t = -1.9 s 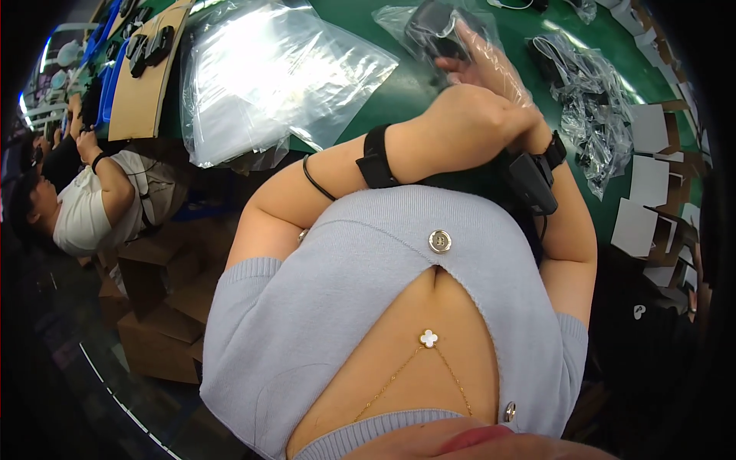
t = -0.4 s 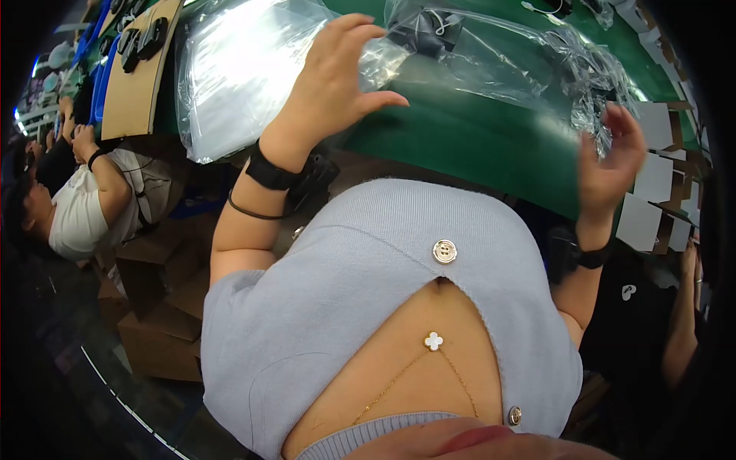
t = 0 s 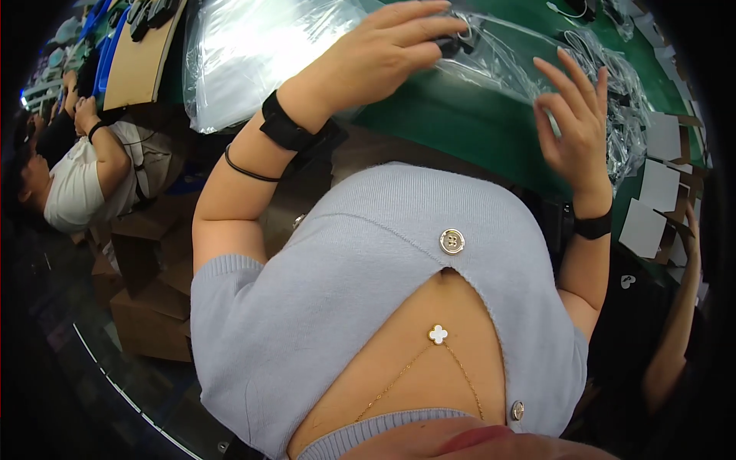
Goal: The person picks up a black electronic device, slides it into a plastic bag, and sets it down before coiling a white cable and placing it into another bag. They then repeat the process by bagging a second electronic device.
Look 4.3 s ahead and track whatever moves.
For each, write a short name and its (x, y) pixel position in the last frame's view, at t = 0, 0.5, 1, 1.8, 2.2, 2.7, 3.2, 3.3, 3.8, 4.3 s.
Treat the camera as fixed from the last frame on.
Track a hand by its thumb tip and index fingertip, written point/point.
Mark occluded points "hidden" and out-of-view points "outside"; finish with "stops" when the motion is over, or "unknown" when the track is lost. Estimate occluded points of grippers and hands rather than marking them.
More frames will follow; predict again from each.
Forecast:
black electronic device with white cable: (449, 37) (462, 78) (463, 81) outside outside stops
clear plastic bag: (489, 55) (497, 61) (475, 68) outside outside stops
black electronic device with white cable: (581, 8) (581, 8) (581, 8) (581, 8) (581, 8) (605, 24) (607, 19) (599, 13) (622, 4) (541, 34)
clear plastic bag: hidden hidden hidden hidden hidden hidden hidden hidden (352, 38) (408, 32)
left hand: (429, 41)/(438, 41) (476, 45)/(474, 19) (468, 91)/(447, 55) (438, 0)/outside (448, 16)/(443, 3) (448, 16)/(444, 13) outside (405, 1)/(395, 2) (377, 65)/(359, 60) (459, 49)/(439, 42)
right hand: (547, 99)/(549, 91) (543, 42)/(545, 45) (475, 10)/(482, 11) outside (598, 30)/(592, 25) (625, 26)/(617, 13) (605, 20)/(606, 4) (597, 15)/outside (612, 11)/(618, 10) (560, 40)/(539, 26)

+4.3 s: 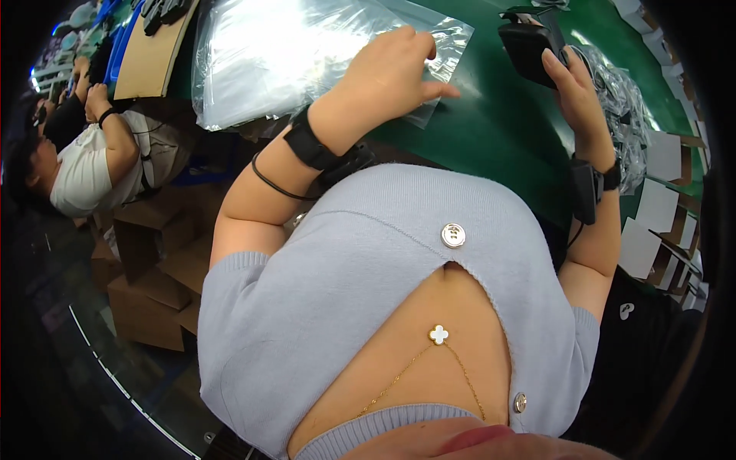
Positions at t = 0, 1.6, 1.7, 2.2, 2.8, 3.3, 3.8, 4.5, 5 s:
black electronic device with white cable: (532, 46) (475, 77) (483, 71) (495, 50) (522, 52) (499, 57) (436, 31) (453, 26) (456, 18)
clear plastic bag: (397, 46) (411, 8) (413, 11) (399, 2) outside (431, 7) (437, 23) (482, 57) (491, 38)
left hand: (445, 63)/(427, 55) (472, 48)/(475, 43) (474, 56)/(477, 50) (498, 38)/(494, 34) (496, 70)/(488, 61) (510, 54)/(505, 40) (506, 94)/(502, 90) (433, 8)/outside (398, 33)/(386, 24)
right hand: (546, 52)/(527, 38) (475, 69)/(458, 37) (486, 61)/(459, 32) (489, 57)/(467, 26) (570, 37)/(515, 2) (482, 53)/(484, 6) (467, 45)/(460, 16) (453, 53)/(466, 7) (516, 49)/(520, 12)

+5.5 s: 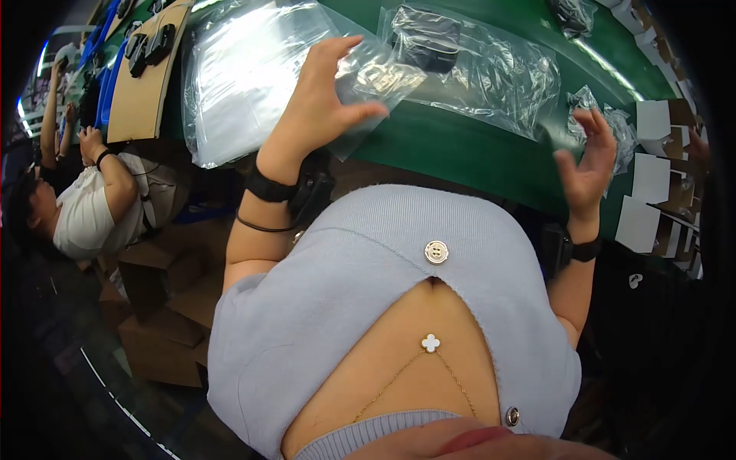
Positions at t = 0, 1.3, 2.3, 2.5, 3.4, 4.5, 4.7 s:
black electronic device with white cable: (425, 39) (438, 67) (540, 9) (559, 1) stops
clear plastic bag: (471, 67) (441, 66) (541, 10) (562, 2) stops
black electronic device with white cable: hidden outside outside outside outside (469, 24) (469, 19)
clear plastic bag: hidden hidden hidden hidden hidden (376, 37) (330, 37)
left hand: (373, 77)/(359, 56) (418, 73)/(412, 49) (401, 41)/(397, 39) (396, 38)/(392, 36) (385, 23)/(381, 21) (393, 62)/(376, 64) (389, 61)/(374, 65)
right hand: (555, 135)/(571, 102) (447, 39)/(446, 25) outside outside outside outside outside

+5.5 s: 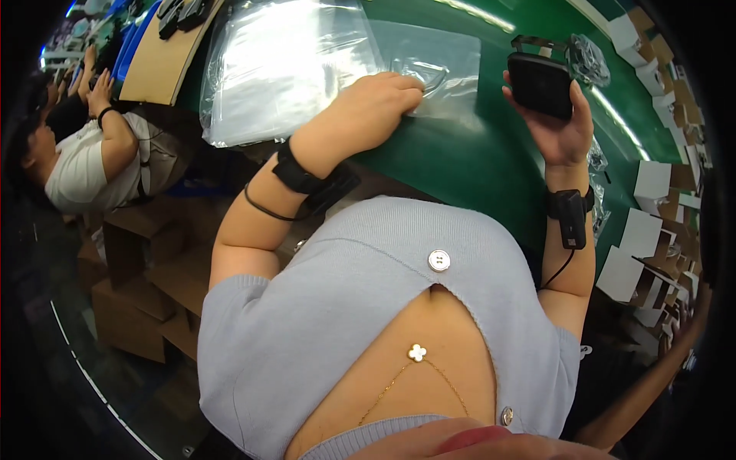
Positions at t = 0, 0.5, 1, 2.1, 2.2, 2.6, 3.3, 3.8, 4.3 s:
black electronic device with white cable: (539, 80) (555, 84) (518, 81) (505, 93) (507, 83) (515, 81) (485, 74) (470, 68) (498, 73)
clear plastic bag: (414, 69) (422, 57) (417, 52) (429, 40) (435, 34) (452, 37) (485, 64) (480, 84) (512, 93)
left hand: (402, 103)/(410, 101) (469, 99)/(453, 91) (460, 79)/(455, 82) (468, 99)/(480, 95) (470, 101)/(482, 96) (468, 99)/(478, 97) (490, 126)/(500, 119) (527, 172)/(535, 163) (443, 67)/(429, 62)
right hand: (578, 81)/(533, 55) (587, 83)/(545, 53) (550, 85)/(510, 57) (523, 71)/(490, 55) (530, 75)/(499, 56) (547, 82)/(513, 50) (478, 83)/(486, 53) (461, 90)/(466, 54) (493, 85)/(508, 52)

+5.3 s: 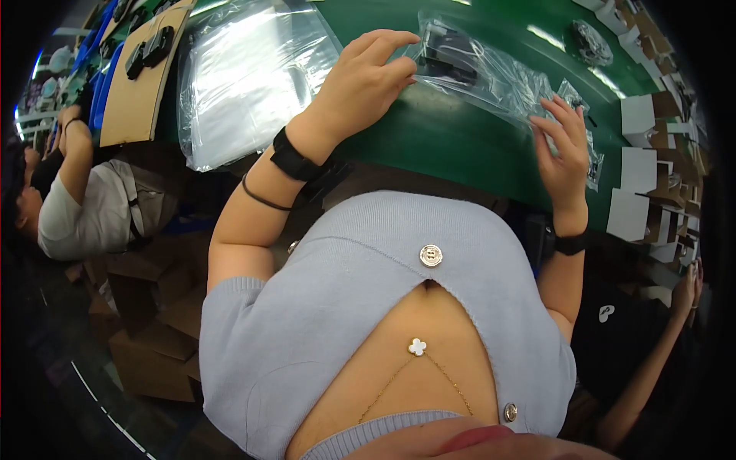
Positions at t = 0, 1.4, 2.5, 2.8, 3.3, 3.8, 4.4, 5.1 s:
black electronic device with white cable: (449, 54) outside (553, 21) (570, 29) stops
clear plastic bag: (483, 71) outside (555, 21) (571, 30) stops
black electronic device with white cable: outside outside outside outside outside outside (496, 7) (477, 52)
clear plastic bag: hidden hidden hidden hidden hidden (272, 69) (327, 68) (379, 79)
left hand: (413, 78)/(415, 58) (416, 52)/(413, 51) (405, 52)/(399, 52) (404, 55)/(398, 54) (405, 56)/(400, 55) (322, 80)/(314, 75) (370, 81)/(355, 79) (415, 62)/(413, 67)
right hand: (540, 128)/(543, 107) outside/(505, 12) outside outside outside outside (559, 17)/outside (493, 58)/(452, 35)

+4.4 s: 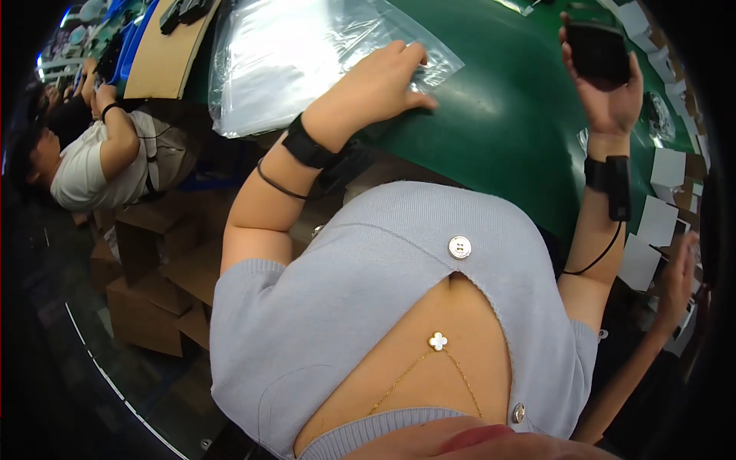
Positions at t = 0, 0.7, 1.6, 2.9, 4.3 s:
black electronic device with white cable: (597, 49) (529, 81) (530, 83) (524, 79) (463, 54)
clear plastic bag: (385, 52) (438, 75) (498, 24) (450, 55) (473, 60)
left hand: (429, 76)/(413, 69) (479, 67)/(475, 71) (497, 60)/(492, 61) (478, 56)/(467, 61) (527, 111)/(541, 99)
right hand: (633, 65)/(591, 19) (564, 87)/(525, 50) (559, 71)/(518, 50) (548, 57)/(508, 52) (465, 74)/(465, 34)

